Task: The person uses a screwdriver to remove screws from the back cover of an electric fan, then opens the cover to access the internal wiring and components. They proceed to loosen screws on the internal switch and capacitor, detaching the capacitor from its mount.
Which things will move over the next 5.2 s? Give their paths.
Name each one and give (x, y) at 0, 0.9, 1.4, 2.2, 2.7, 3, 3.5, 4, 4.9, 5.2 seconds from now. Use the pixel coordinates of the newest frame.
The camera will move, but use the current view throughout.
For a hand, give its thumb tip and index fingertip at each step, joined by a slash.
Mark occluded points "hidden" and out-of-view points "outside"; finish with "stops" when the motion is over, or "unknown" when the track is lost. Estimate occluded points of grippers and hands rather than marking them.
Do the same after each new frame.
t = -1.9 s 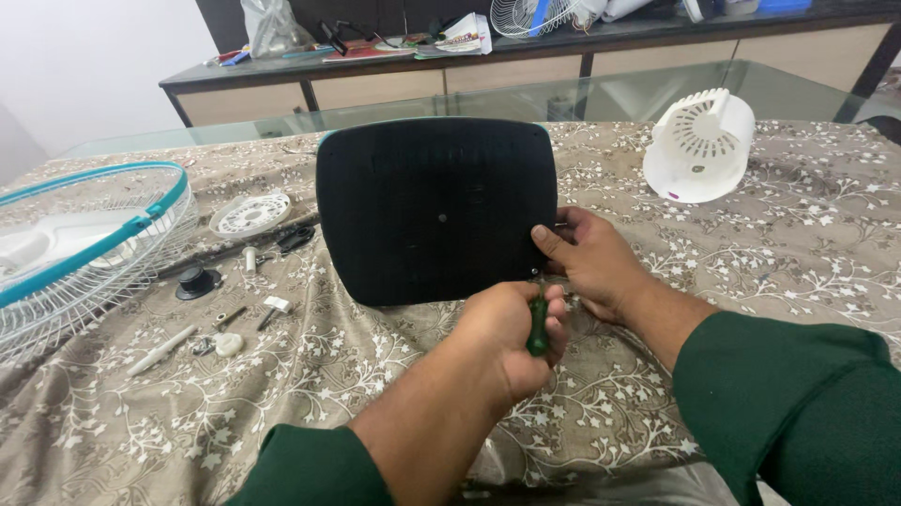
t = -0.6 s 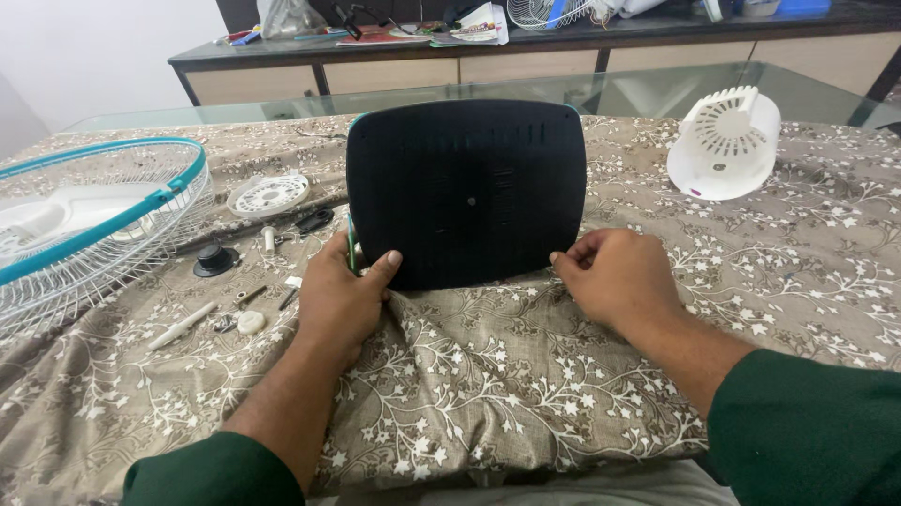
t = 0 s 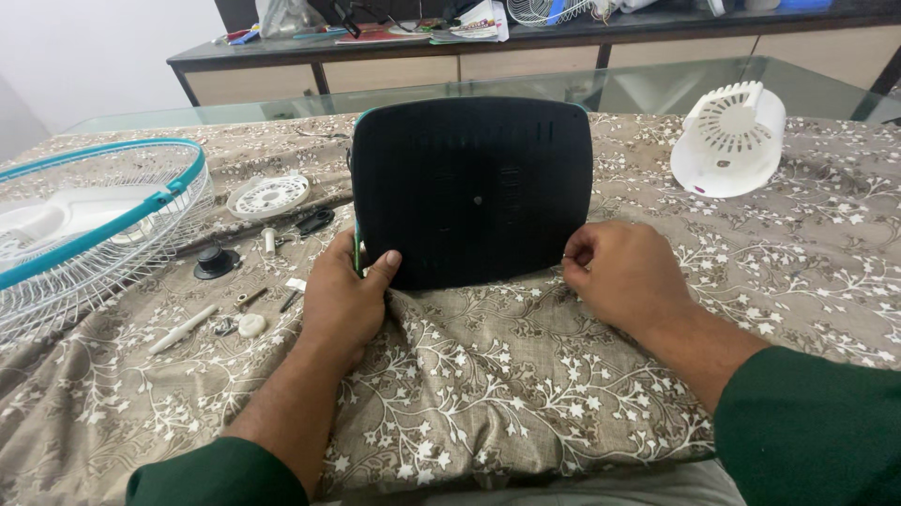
green screwdriver: (358, 256) (357, 253) (356, 252) (356, 252) (354, 253) (354, 252) (355, 254) (329, 243) (358, 298) (334, 300)
small metal cover screw: hidden (563, 251) (563, 249) hidden hidden (561, 252) (561, 246) (562, 240) (400, 308) hidden
left hand: (397, 253)/(384, 230) (397, 254)/(377, 233) (398, 250)/(382, 236) (395, 256)/(379, 251) (398, 256)/(376, 242) (398, 257)/(377, 243) (397, 258)/(374, 251) (383, 241)/(339, 219) (396, 305)/(407, 318) (359, 310)/(371, 324)
right hand: (568, 265)/(572, 256) (561, 263)/(584, 260) (563, 263)/(579, 245) (561, 256)/(575, 258) (562, 258)/(576, 255) (566, 259)/(572, 246) (567, 254)/(570, 242) (562, 245)/(572, 235) (402, 307)/(406, 306) (419, 329)/(402, 303)

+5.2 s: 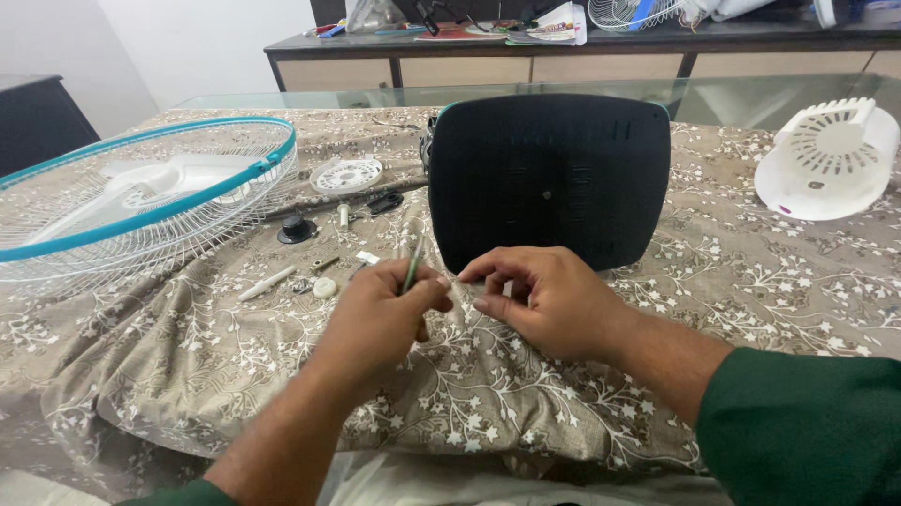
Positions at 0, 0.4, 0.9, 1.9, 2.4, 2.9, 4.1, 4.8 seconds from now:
black plastic base cover: (548, 187) (548, 187) (548, 187) (543, 185) (549, 181) (549, 183) (554, 196) (589, 320)
green screwdriver: (411, 271) (268, 266) (265, 262) (413, 145) (405, 141) (407, 145) (403, 194) (407, 301)
left hand: (433, 283)/(441, 298) (290, 290)/(276, 303) (300, 283)/(280, 289) (432, 128)/(439, 108) (424, 130)/(441, 124) (427, 133)/(438, 132) (414, 178)/(433, 189) (398, 266)/(434, 264)
right hand: (487, 307)/(472, 282) (507, 307)/(514, 301) (509, 302)/(517, 296) (636, 150)/(659, 96) (642, 154)/(664, 102) (642, 157)/(668, 117) (647, 203)/(674, 193) (665, 285)/(656, 262)

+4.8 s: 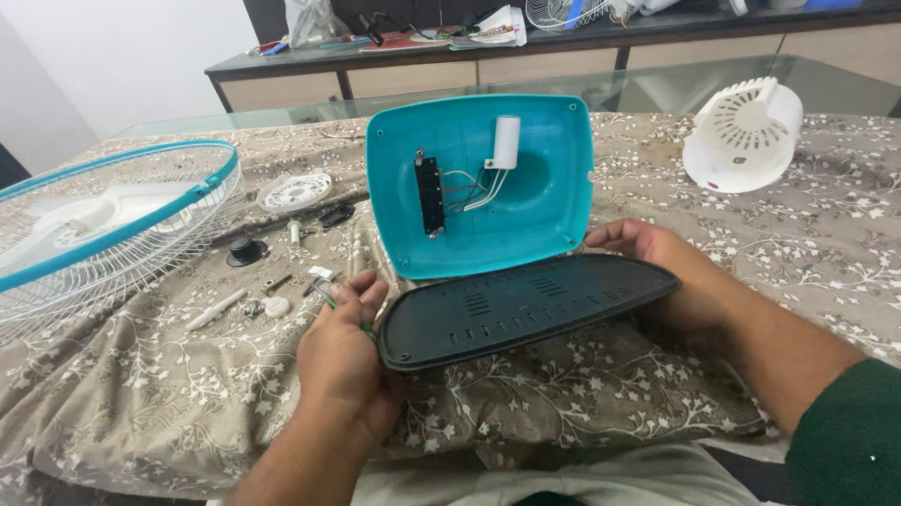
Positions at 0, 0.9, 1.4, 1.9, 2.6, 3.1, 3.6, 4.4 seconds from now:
black plastic base cover: (528, 309) (576, 327) (812, 268) (792, 249) stops
green screwdriver: (346, 312) (397, 330) (388, 326) (365, 338) (508, 294) (583, 259) (585, 267) (507, 280)
teal fan base housing: (480, 186) (480, 186) (480, 186) (480, 186) (480, 186) (474, 181) (503, 173) (500, 178)
left hand: (332, 277)/(372, 272) (395, 276)/(412, 265) (382, 271)/(409, 273) (361, 278)/(392, 277) (507, 265)/(532, 262) (420, 243)/(389, 216) (460, 243)/(434, 219) (460, 244)/(429, 221)
right hand: (595, 267)/(587, 245) (664, 252)/(639, 270) (881, 245)/(845, 264) (851, 223)/(857, 222) (529, 337)/(506, 326) (589, 261)/(566, 261) (585, 256)/(557, 261) (497, 265)/(492, 277)

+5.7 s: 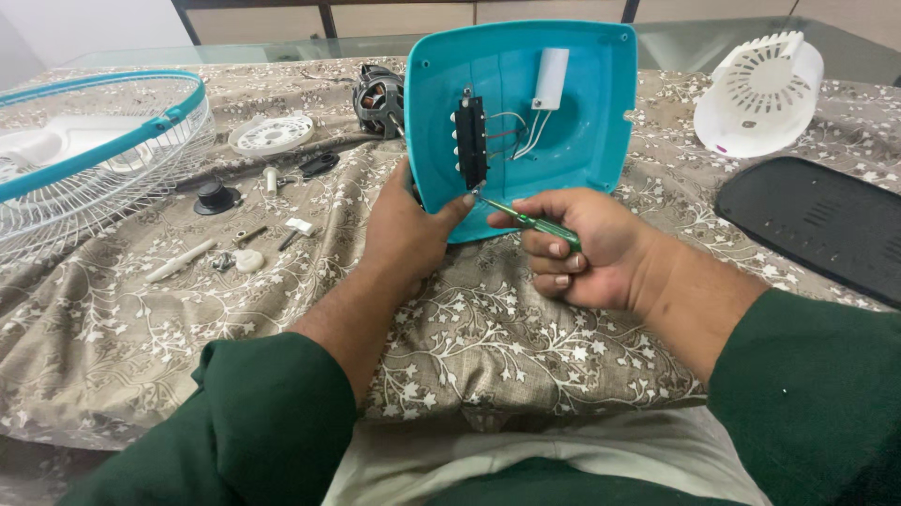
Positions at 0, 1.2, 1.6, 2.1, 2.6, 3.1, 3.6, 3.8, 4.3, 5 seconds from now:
green screwdriver: (535, 224) (523, 230) (509, 238) (513, 246) (503, 249) (501, 238) (499, 234) (499, 241) (485, 263) (491, 237)
left hand: (470, 202)/(442, 167) (465, 204)/(439, 166) (465, 205)/(438, 171) (445, 193)/(387, 156) (449, 210)/(449, 188) (476, 221)/(469, 208) (451, 208)/(442, 192) (450, 186)/(430, 176) (477, 196)/(473, 227) (469, 187)/(478, 211)
right hand: (523, 204)/(497, 226) (508, 206)/(497, 238) (489, 209)/(493, 229) (475, 210)/(497, 227) (475, 200)/(490, 228) (482, 186)/(479, 234) (498, 219)/(492, 230) (491, 221)/(492, 225) (475, 233)/(472, 241) (496, 224)/(484, 229)

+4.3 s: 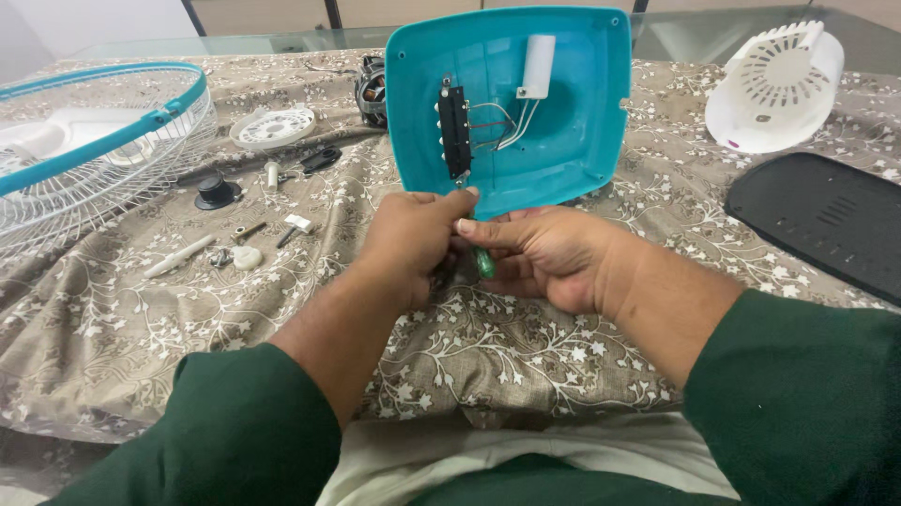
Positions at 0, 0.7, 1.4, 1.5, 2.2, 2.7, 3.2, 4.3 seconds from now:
green screwdriver: (480, 256) (486, 230) (472, 212) (470, 213) (471, 219) (509, 172) (514, 172) (512, 180)
left hand: (472, 188)/(468, 219) (464, 179)/(474, 203) (453, 175)/(470, 191) (456, 174)/(466, 196) (456, 181)/(462, 196) (442, 169)/(467, 181) (449, 177)/(464, 176) (342, 212)/(338, 218)
right hand: (469, 225)/(467, 234) (490, 216)/(479, 222) (484, 197)/(471, 210) (479, 196)/(468, 216) (472, 198)/(469, 222) (512, 209)/(517, 201) (516, 201)/(532, 179) (513, 205)/(532, 186)

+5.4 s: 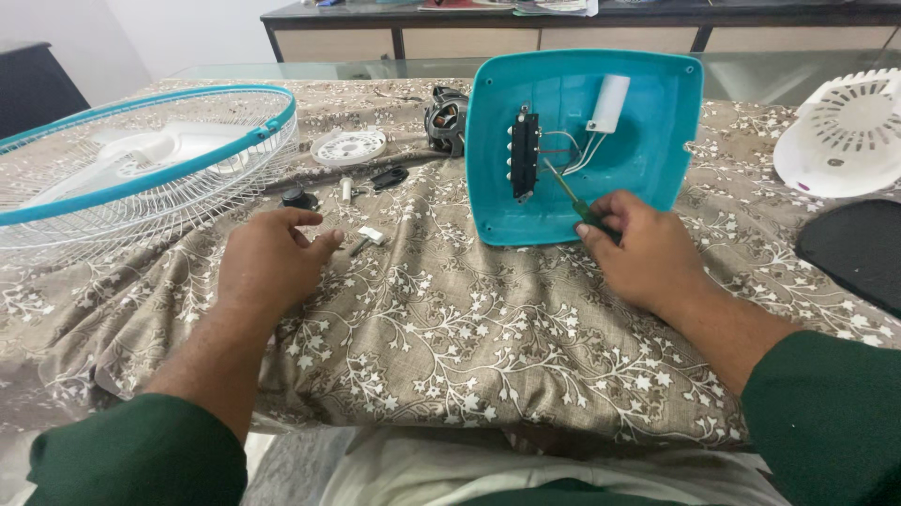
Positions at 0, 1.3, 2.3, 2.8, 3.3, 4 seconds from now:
green screwdriver: (583, 209) (537, 166) (539, 163) (559, 145) (562, 151) (568, 135)
teal fan base housing: (583, 146) (583, 126) stops
left hand: (339, 240)/(317, 218) (512, 124)/(512, 94) (505, 127)/(514, 93) (499, 131)/(515, 99) (513, 139)/(515, 98) (524, 139)/(519, 96)
right hand: (582, 228)/(599, 209) (549, 160)/(533, 173) (554, 159)/(527, 178) (565, 135)/(544, 158) (561, 127)/(555, 150) (568, 115)/(536, 134)

